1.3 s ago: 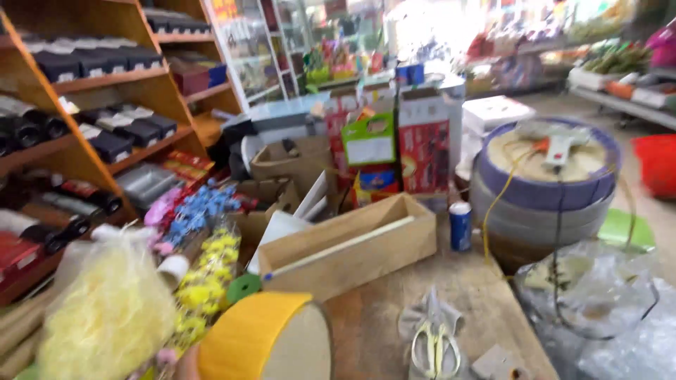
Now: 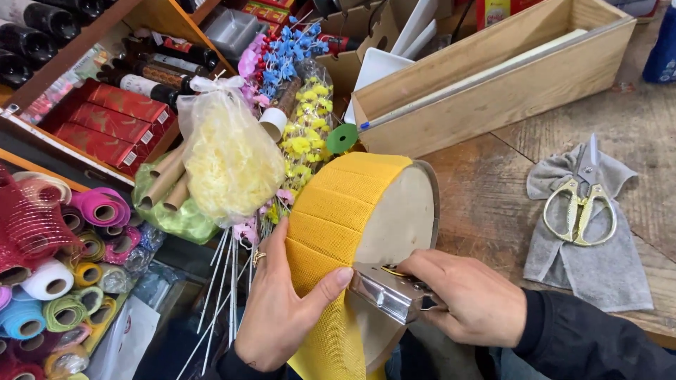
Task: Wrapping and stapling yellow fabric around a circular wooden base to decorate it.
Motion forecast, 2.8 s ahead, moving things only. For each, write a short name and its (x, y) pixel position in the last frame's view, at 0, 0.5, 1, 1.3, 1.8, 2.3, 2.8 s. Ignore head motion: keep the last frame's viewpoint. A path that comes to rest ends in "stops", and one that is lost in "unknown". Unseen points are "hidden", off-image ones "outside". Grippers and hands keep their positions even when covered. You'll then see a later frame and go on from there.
round wooden base: (375, 243) (366, 229) (357, 216) (309, 252) (328, 212) (332, 160) (300, 209)
yellow fabric strip: (327, 237) (354, 245) (380, 251) (350, 312) (351, 282) (359, 229) (442, 165)
metal staple gun: (393, 292) (421, 280) (447, 267) (463, 260) (561, 270) outside outside

